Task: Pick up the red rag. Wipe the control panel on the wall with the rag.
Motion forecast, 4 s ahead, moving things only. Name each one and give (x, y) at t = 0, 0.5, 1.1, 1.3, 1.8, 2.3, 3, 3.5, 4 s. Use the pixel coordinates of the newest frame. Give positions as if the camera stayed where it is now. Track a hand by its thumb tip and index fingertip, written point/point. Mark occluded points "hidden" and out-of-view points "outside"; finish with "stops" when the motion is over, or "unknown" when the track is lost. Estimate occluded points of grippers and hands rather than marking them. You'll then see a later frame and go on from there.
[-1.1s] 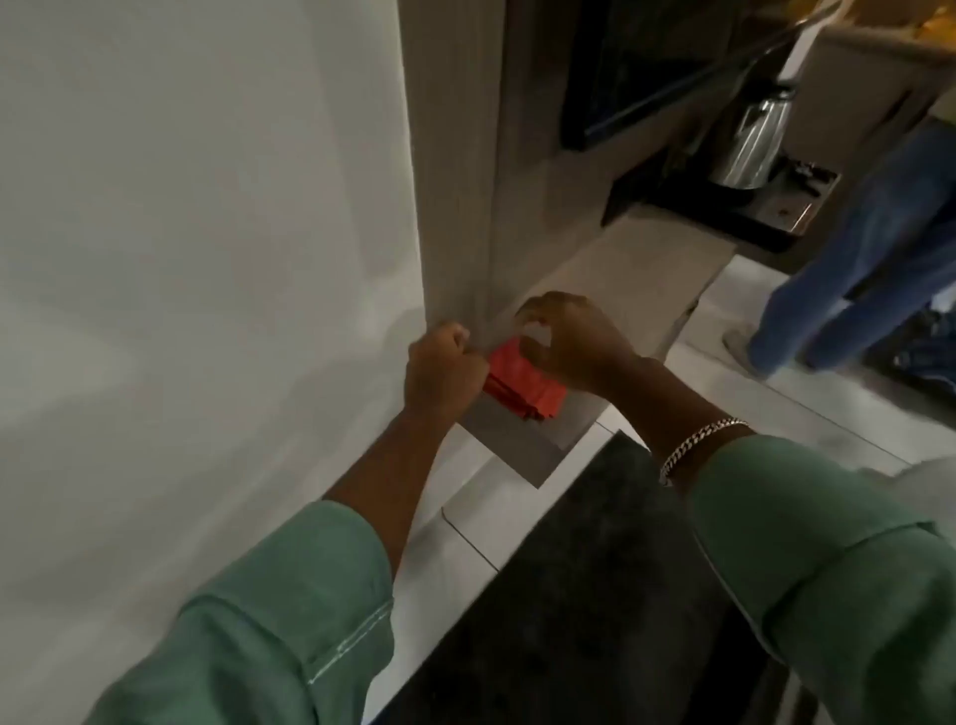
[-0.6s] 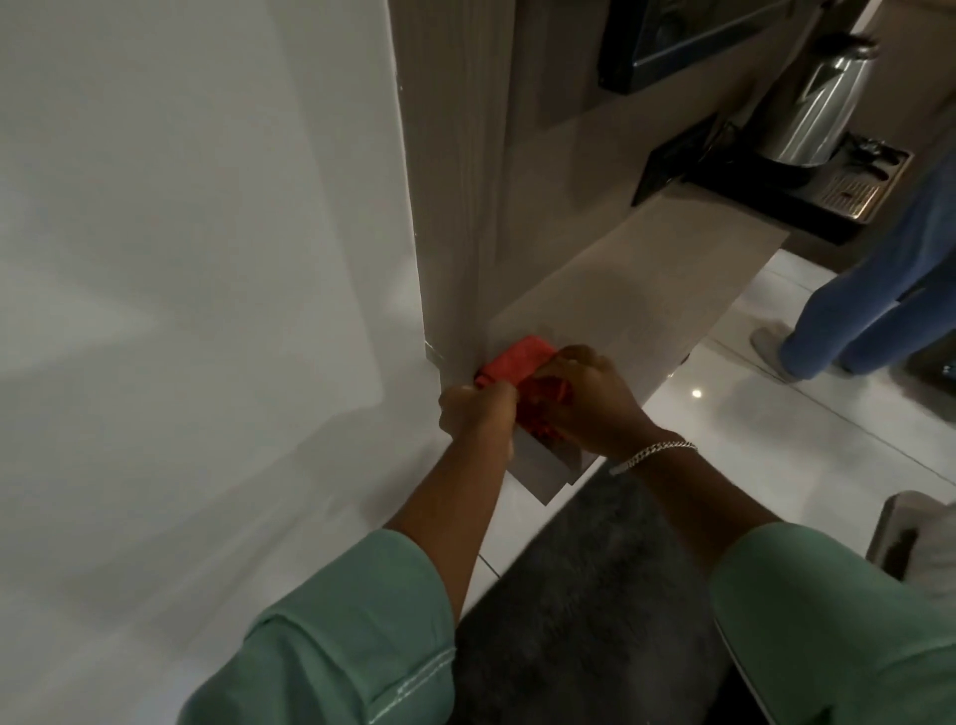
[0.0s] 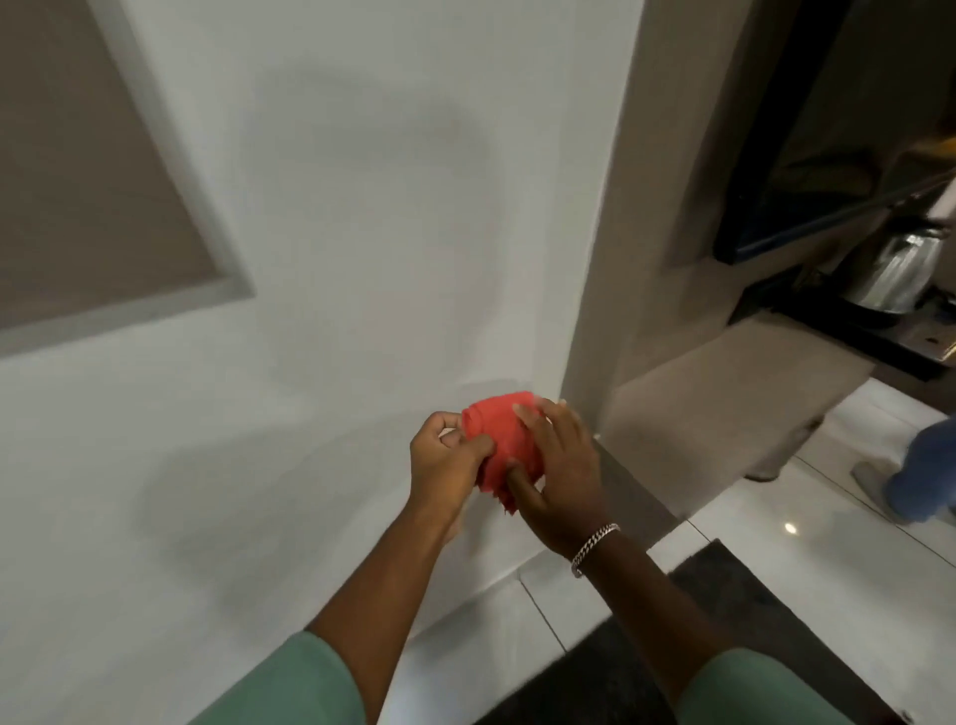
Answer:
red rag: (503, 438) outside outside outside outside outside outside outside outside
left hand: (478, 447)/(462, 426) outside unknown
right hand: (498, 453)/(502, 411) outside outside outside outside outside outside outside outside

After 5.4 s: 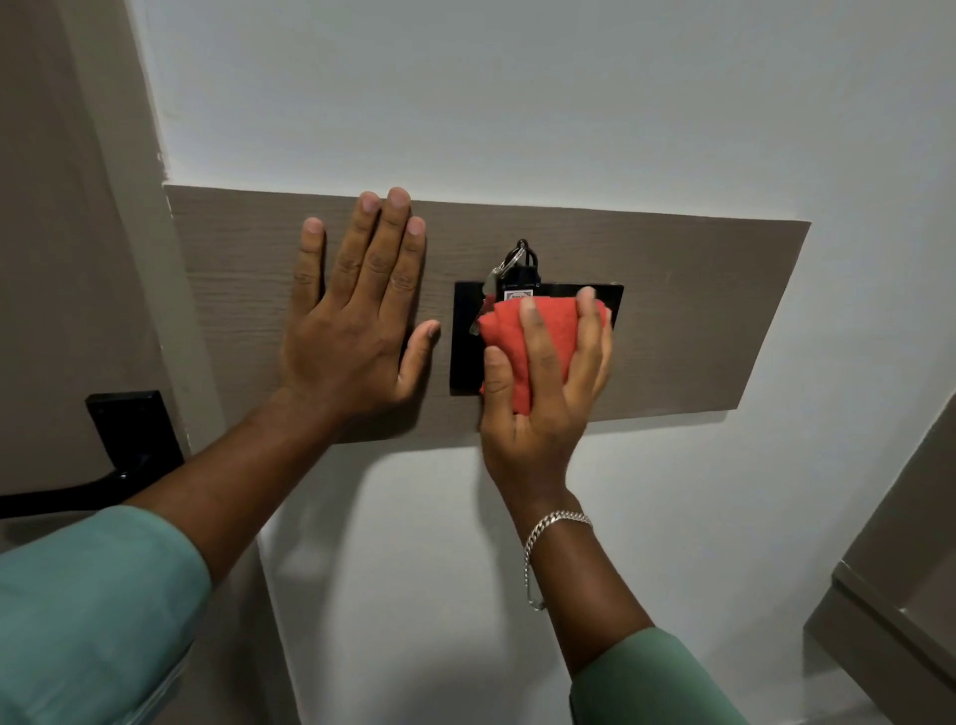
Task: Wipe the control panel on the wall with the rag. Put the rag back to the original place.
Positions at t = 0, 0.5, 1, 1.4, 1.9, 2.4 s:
red rag: (541, 347) (540, 357) (592, 337) (593, 407) (787, 528) outside
left hand: (430, 311)/(405, 211) (429, 313)/(406, 213) (428, 319)/(402, 216) (531, 423)/(521, 375) (759, 493)/(761, 479) outside/(923, 605)
right hand: (493, 355)/(524, 309) (500, 371)/(522, 320) (568, 339)/(582, 294) (591, 394)/(611, 350) (833, 509)/(844, 465) outside

